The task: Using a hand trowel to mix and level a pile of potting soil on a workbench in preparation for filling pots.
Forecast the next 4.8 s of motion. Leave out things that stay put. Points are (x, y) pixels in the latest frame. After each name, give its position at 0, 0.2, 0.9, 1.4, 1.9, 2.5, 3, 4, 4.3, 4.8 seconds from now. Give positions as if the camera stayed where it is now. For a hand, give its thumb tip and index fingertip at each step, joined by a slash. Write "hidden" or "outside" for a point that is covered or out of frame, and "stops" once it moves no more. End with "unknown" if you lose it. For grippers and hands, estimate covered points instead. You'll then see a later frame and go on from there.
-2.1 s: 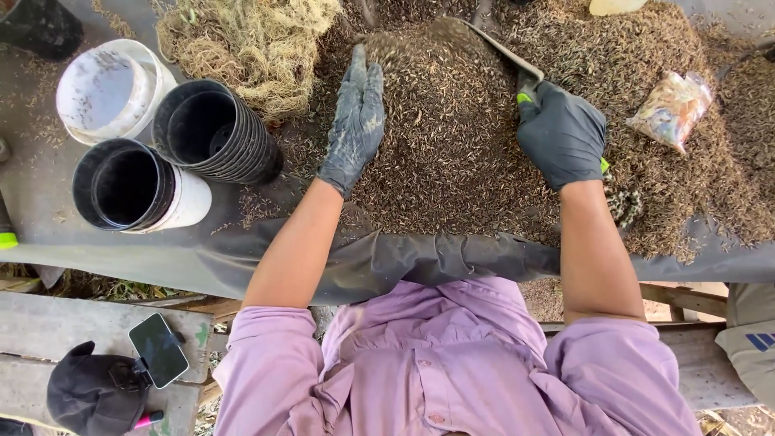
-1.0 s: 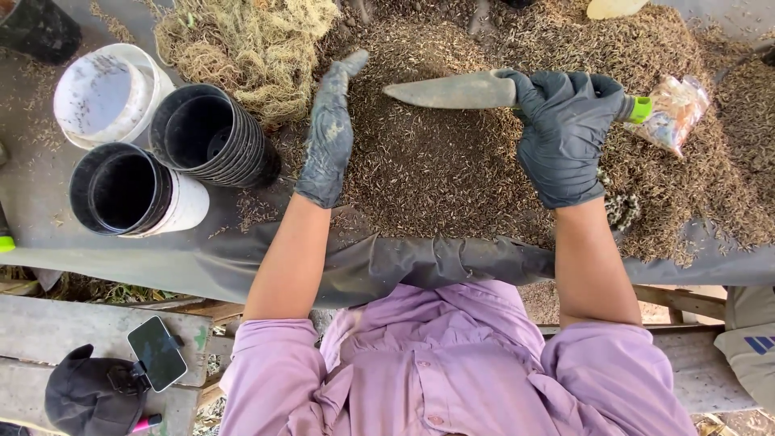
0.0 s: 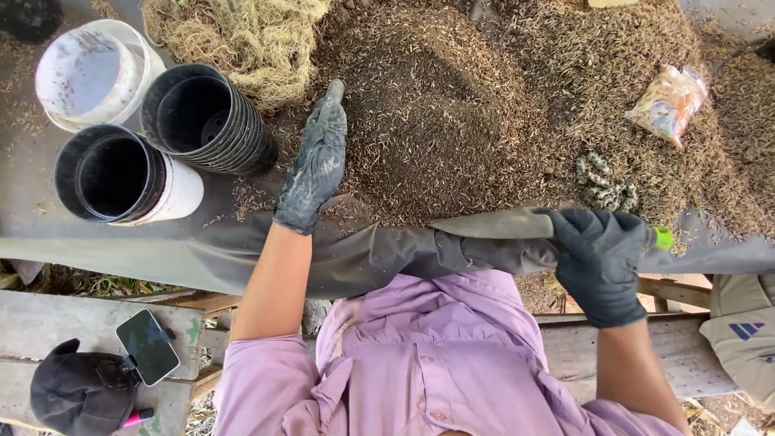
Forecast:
hand trowel with green and grey handle: (547, 226) (519, 204) (504, 175) (454, 177) (579, 157) (569, 194) (535, 161) (558, 96) (558, 110) (556, 106)
pile of potting soil mixed with husks: (430, 121) (428, 118) (410, 121) (414, 118) (427, 120) (435, 119) stops
left hand: (339, 110)/(338, 82) (337, 109)/(346, 80) (277, 107)/(300, 69) (287, 111)/(314, 78) (354, 132)/(339, 94) (367, 147)/(329, 111) (388, 124)/(364, 86) (351, 81)/(333, 54) stops
right hand: (548, 237)/(536, 215) (515, 207)/(512, 191) (500, 179)/(503, 163) (453, 181)/(460, 167) (566, 182)/(581, 161) (553, 218)/(574, 204) (515, 185)/(530, 160) (560, 115)/(569, 99) (563, 130)/(573, 112) (561, 125)/(570, 100)

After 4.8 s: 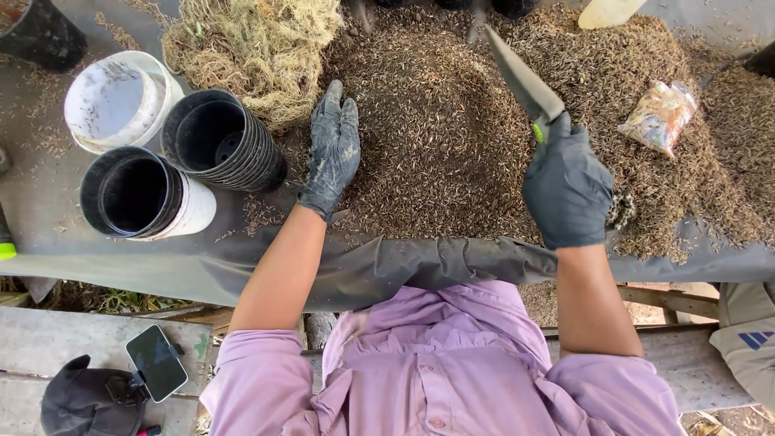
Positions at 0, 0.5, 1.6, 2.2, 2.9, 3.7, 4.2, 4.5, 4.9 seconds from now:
hand trowel with green and grey handle: (549, 121) (579, 118) (532, 70) (481, 43) (508, 97) (570, 180) (545, 150) (566, 124) (531, 69)
left hand: (350, 106)/(337, 81) (357, 102)/(342, 80) (356, 94)/(344, 64) (349, 88)/(343, 67) (367, 99)/(364, 77) (393, 126)/(401, 103) (377, 136)/(386, 119) (354, 110)/(344, 81) (375, 121)/(357, 84)
right hand: (554, 139)/(562, 115) (562, 138)/(574, 133) (543, 84)/(538, 84) (490, 55)/(484, 66) (509, 104)/(515, 90) (572, 178)/(568, 166) (554, 161)/(546, 138) (572, 120)/(567, 116) (533, 63)/(536, 72)

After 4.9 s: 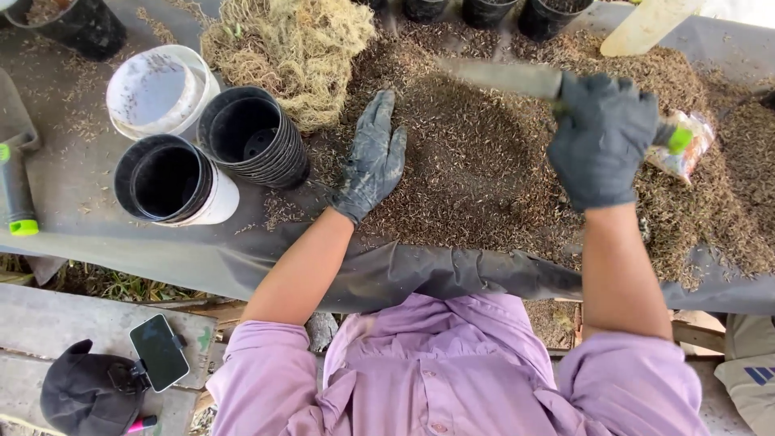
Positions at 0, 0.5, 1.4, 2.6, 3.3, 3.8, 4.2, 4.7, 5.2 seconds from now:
hand trowel with green and grey handle: (559, 90) (475, 41) (531, 52) (577, 196) (486, 223) (569, 167) (570, 177) (621, 206) (543, 173)
left hand: (401, 129)/(388, 93) (385, 94)/(356, 73) (397, 142)/(358, 114) (387, 151)/(379, 115) (406, 144)/(393, 113) (407, 127)/(405, 95) (424, 149)/(420, 110) (463, 175)/(468, 125) (418, 149)/(446, 99)
right hand: (562, 85)/(563, 93) (497, 56)/(479, 48) (534, 56)/(536, 54) (568, 204)/(583, 199) (492, 237)/(492, 213) (565, 178)/(574, 158) (578, 180)/(578, 171) (636, 226)/(625, 191) (538, 158)/(553, 176)

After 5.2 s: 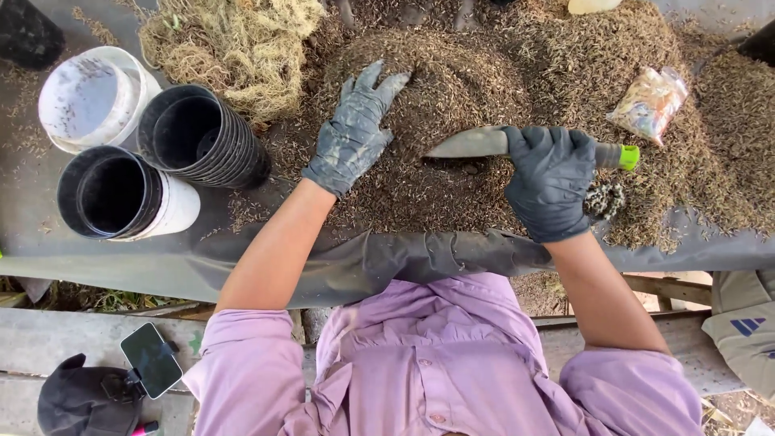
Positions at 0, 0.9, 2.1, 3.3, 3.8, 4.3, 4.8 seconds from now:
hand trowel with green and grey handle: (515, 144) (540, 111) (549, 134) (534, 103) (512, 84) (487, 110) (541, 113)
left hand: (383, 131)/(404, 75) (398, 138)/(369, 91) (367, 133)/(346, 85) (360, 86)/(329, 60) (365, 67)/(353, 49) (353, 83)/(362, 59) (340, 81)/(354, 60)
right hand: (508, 129)/(524, 146) (559, 117)/(555, 124) (547, 141)/(561, 129) (536, 121)/(535, 121) (503, 102)/(519, 84) (485, 99)/(506, 118) (561, 118)/(540, 86)

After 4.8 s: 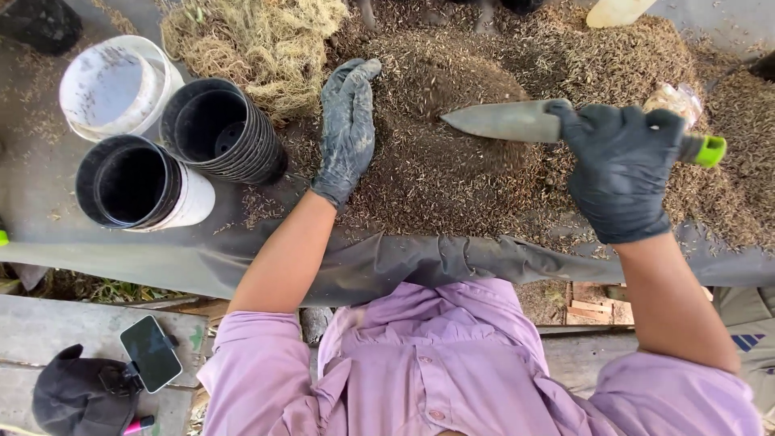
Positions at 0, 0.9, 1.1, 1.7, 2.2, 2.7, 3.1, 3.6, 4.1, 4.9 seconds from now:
hand trowel with green and grey handle: (563, 125) (509, 193) (517, 148) (518, 148) (557, 72) (525, 75) (533, 99) (557, 151) (462, 237) (595, 206)
left hand: (365, 84)/(380, 63) (339, 80)/(358, 57) (341, 78)/(359, 56) (420, 129)/(394, 81) (391, 101)/(359, 66) (385, 94)/(379, 55) (366, 82)/(373, 49) (369, 87)/(389, 73) (337, 77)/(348, 45) (368, 92)/(370, 66)
right hand: (582, 130)/(563, 98) (524, 193)/(504, 175) (524, 153)/(517, 134) (531, 142)/(530, 134) (569, 85)/(569, 86) (544, 95)/(527, 94) (536, 93)/(548, 83) (576, 152)/(550, 126) (477, 247)/(466, 213) (602, 202)/(586, 183)

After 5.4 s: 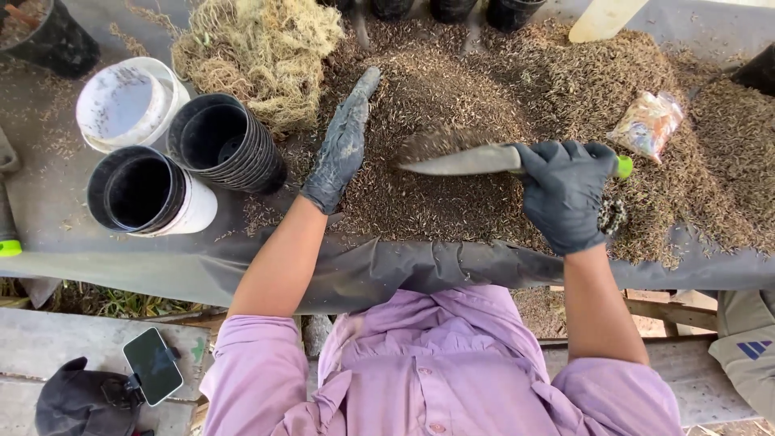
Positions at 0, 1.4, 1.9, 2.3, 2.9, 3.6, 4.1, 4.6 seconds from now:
hand trowel with green and grey handle: (516, 160) (478, 54) (560, 116) (529, 183) (567, 230) (552, 159) (506, 52) (487, 63)
left hand: (371, 103)/(373, 78) (364, 54)/(356, 47) (356, 111)/(357, 78) (397, 145)/(363, 111) (371, 190)/(364, 157) (435, 146)/(416, 98) (371, 78)/(352, 50) (377, 51)/(379, 64)
right hand: (520, 165)/(516, 150) (491, 70)/(483, 72) (556, 113)/(559, 99) (522, 196)/(542, 176) (574, 232)/(555, 213) (556, 163)/(569, 152) (512, 52)/(522, 61) (496, 85)/(490, 93)

